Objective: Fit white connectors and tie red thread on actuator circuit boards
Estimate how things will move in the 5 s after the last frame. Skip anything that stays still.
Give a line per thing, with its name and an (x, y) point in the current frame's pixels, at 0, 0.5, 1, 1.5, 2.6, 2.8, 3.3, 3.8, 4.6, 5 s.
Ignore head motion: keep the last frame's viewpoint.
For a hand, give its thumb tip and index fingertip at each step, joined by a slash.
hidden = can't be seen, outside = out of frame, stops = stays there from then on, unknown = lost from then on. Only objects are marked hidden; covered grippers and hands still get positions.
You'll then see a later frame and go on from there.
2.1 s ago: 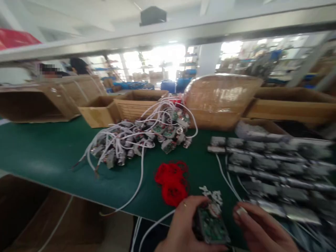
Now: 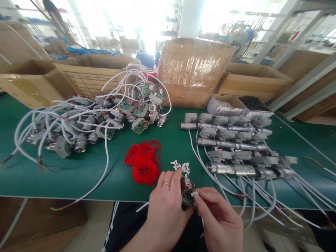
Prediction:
grey valve actuator with green circuit board and white cable: (187, 192) (193, 190) (193, 189) (191, 188) (173, 196) (172, 193) (169, 194) (169, 199) (170, 194) (171, 194)
small white plastic connector: (194, 194) (198, 188) (197, 189) (194, 187) (173, 200) (172, 196) (167, 200) (165, 204) (168, 196) (169, 195)
left hand: (184, 194)/(182, 171) (184, 194)/(186, 166) (184, 192)/(186, 167) (185, 192)/(187, 169) (172, 206)/(181, 176) (166, 199)/(165, 169) (161, 202)/(163, 181) (160, 207)/(163, 186) (169, 215)/(167, 176) (170, 217)/(167, 175)
right hand: (194, 196)/(196, 198) (200, 190)/(198, 192) (196, 192)/(197, 193) (194, 191)/(195, 194) (174, 193)/(174, 174) (169, 192)/(168, 181) (165, 197)/(165, 184) (160, 204)/(165, 191) (178, 158)/(172, 156) (154, 145)/(149, 146)

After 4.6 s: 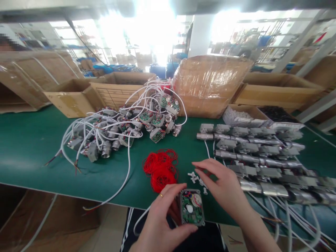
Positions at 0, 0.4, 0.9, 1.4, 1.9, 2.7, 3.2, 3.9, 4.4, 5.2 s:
grey valve actuator with green circuit board and white cable: (192, 207) (192, 207) (192, 204) (190, 199) (190, 206) (191, 210) (191, 211) (191, 211) (191, 209) (192, 206)
small white plastic connector: (190, 209) (190, 208) (191, 203) (188, 195) (188, 203) (188, 211) (188, 211) (188, 212) (188, 209) (188, 207)
thin red thread loop: hidden hidden (161, 156) (164, 154) (193, 210) (187, 192) (187, 192) (184, 193) (189, 192) (191, 191)
left hand: (190, 230)/(188, 188) (192, 233)/(188, 186) (196, 230)/(187, 183) (193, 220)/(187, 181) (176, 188)/(188, 188) (181, 188)/(190, 193) (181, 189)/(189, 192) (181, 191)/(188, 193) (181, 191)/(188, 191) (184, 221)/(187, 186)
right hand: (198, 169)/(191, 167) (172, 154)/(167, 155) (166, 154)/(163, 158) (167, 146)/(172, 150) (190, 200)/(195, 208) (196, 186)/(193, 194) (191, 190)/(190, 199) (188, 190)/(188, 195) (198, 194)/(201, 193) (191, 224)/(192, 200)

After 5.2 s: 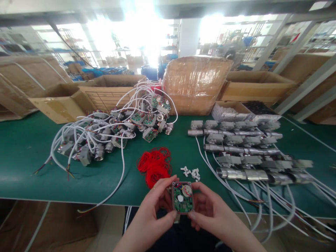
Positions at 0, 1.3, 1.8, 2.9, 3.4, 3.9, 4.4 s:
left hand: (176, 212)/(178, 179) (174, 197)/(179, 181) (178, 212)/(178, 180) (174, 185)/(180, 184) (174, 185)/(180, 189) (174, 184)/(178, 191) (177, 212)/(180, 179)
right hand: (182, 213)/(184, 193) (182, 214)/(181, 196) (180, 212)/(181, 197) (184, 213)/(180, 198) (187, 216)/(185, 205) (187, 215)/(185, 204) (188, 201)/(182, 197)

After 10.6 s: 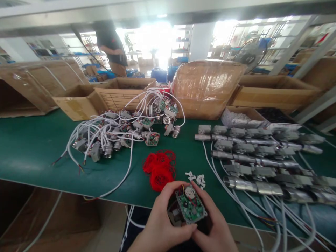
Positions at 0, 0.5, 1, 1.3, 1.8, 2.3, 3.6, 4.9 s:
grey valve actuator with green circuit board and white cable: (190, 205) (192, 212) (189, 213) (191, 212) (192, 213) (191, 212) (205, 207) (211, 206)
small white plastic connector: hidden hidden hidden hidden hidden hidden (216, 210) (216, 202)
left hand: (190, 225)/(187, 186) (192, 234)/(192, 199) (196, 224)/(195, 203) (195, 223)/(197, 210) (198, 231)/(187, 192) (194, 236)/(186, 190) (198, 206)/(202, 186) (202, 205)/(205, 186)
right hand: (186, 216)/(190, 186) (189, 223)/(191, 192) (185, 221)/(192, 196) (187, 218)/(191, 195) (210, 207)/(199, 188) (189, 172)/(186, 176) (215, 210)/(217, 211) (216, 204)/(216, 206)

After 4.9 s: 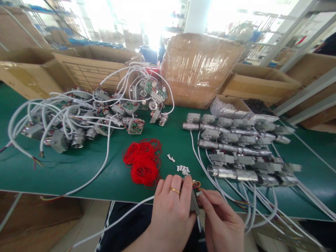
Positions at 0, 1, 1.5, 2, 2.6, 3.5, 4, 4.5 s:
grey valve actuator with green circuit board and white cable: (194, 197) (185, 182) hidden hidden (178, 206) (178, 200) (175, 203) (177, 204)
small white plastic connector: (198, 194) hidden hidden hidden (177, 211) (177, 199) (174, 204) (175, 205)
thin red thread loop: hidden hidden hidden hidden (154, 154) (163, 152) (178, 226) (179, 186)
right hand: (199, 196)/(198, 197) (197, 190)/(195, 180) unknown

